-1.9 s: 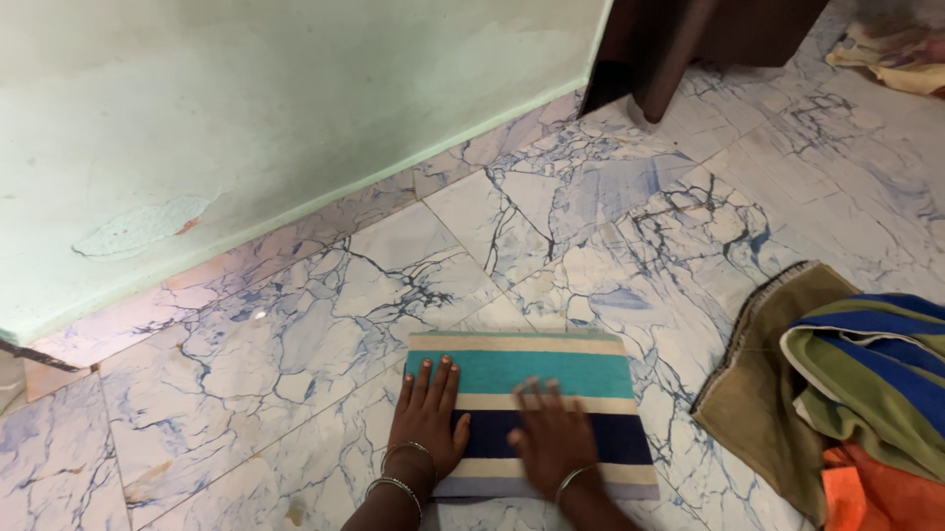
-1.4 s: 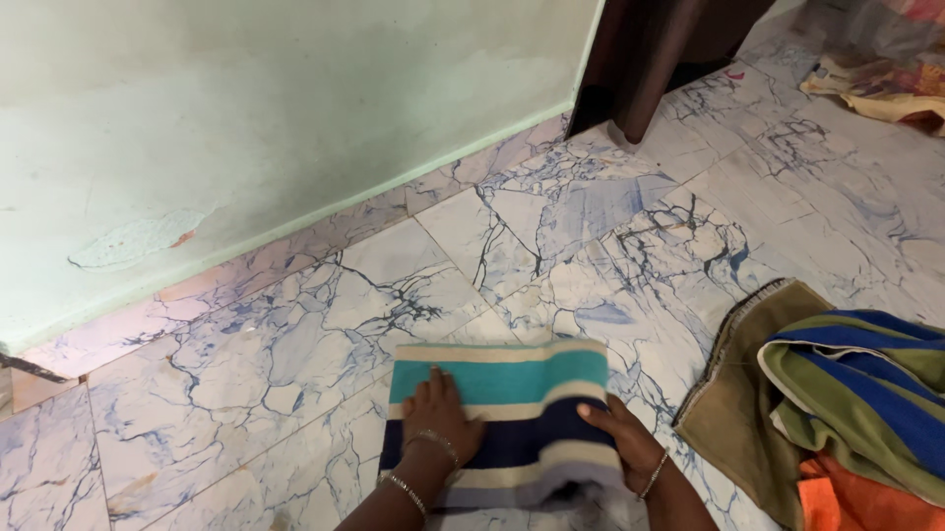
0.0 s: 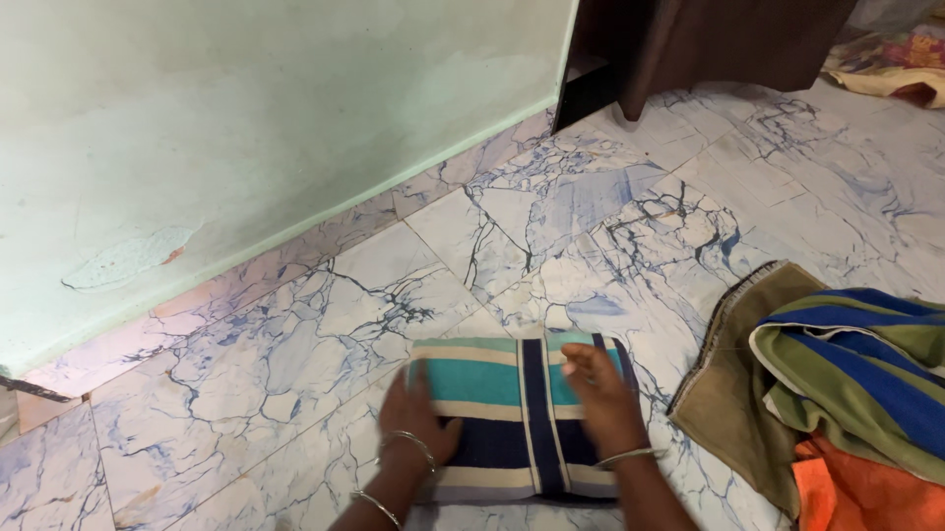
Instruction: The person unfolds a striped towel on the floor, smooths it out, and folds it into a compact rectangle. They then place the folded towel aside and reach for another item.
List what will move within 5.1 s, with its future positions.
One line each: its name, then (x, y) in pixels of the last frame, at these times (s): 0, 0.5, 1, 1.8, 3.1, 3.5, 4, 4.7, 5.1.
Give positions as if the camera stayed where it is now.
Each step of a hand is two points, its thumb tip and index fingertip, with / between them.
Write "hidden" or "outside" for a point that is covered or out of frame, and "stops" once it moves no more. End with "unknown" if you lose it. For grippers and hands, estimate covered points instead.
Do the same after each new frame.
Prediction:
teal and navy striped towel: (520, 420) (525, 419) (525, 419) (520, 423) (534, 425) (514, 431) (521, 428) (499, 433) (418, 466)
left hand: (458, 421)/(420, 367) (512, 456)/(496, 393) (506, 433)/(496, 377) (434, 397)/(424, 404) (496, 463)/(479, 382) (497, 465)/(486, 384) (473, 412)/(459, 363) (428, 390)/(432, 397) (370, 424)/(372, 434)
right hand: (560, 372)/(557, 357) (561, 411)/(575, 371) (535, 400)/(550, 361) (598, 404)/(606, 404) (618, 439)/(643, 379) (582, 402)/(593, 364) (586, 411)/(609, 372) (589, 418)/(599, 407) (498, 454)/(480, 450)

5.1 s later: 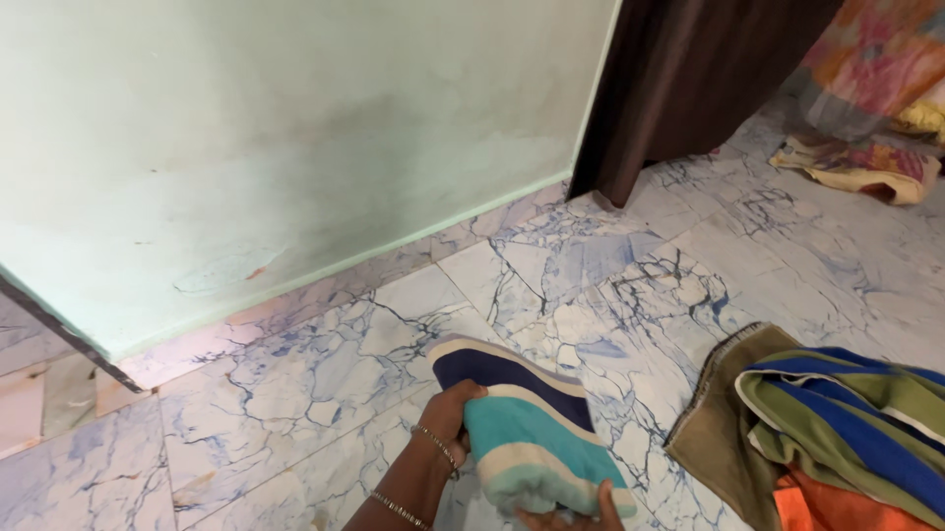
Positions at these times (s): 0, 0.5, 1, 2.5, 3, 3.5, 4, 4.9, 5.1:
teal and navy striped towel: (529, 431) (309, 467) (226, 469) (288, 374) stops
blue and green striped towel: (845, 425) (845, 425) (845, 425) (845, 425) (845, 425) outside outside (704, 427) (672, 422)
left hand: (481, 387)/(478, 397) (244, 525)/(250, 481) outside (310, 439)/(290, 430) (601, 448)/(586, 427) (574, 438)/(572, 435) (621, 435)/(621, 437) (574, 382)/(550, 350) (569, 381)/(540, 343)
right hand: (583, 447)/(560, 442) (408, 399)/(406, 388) (323, 450)/(354, 411) (544, 431)/(533, 415) (841, 467)/(848, 458) outside (820, 477)/(804, 458) outside/(715, 506) (719, 511)/(706, 483)

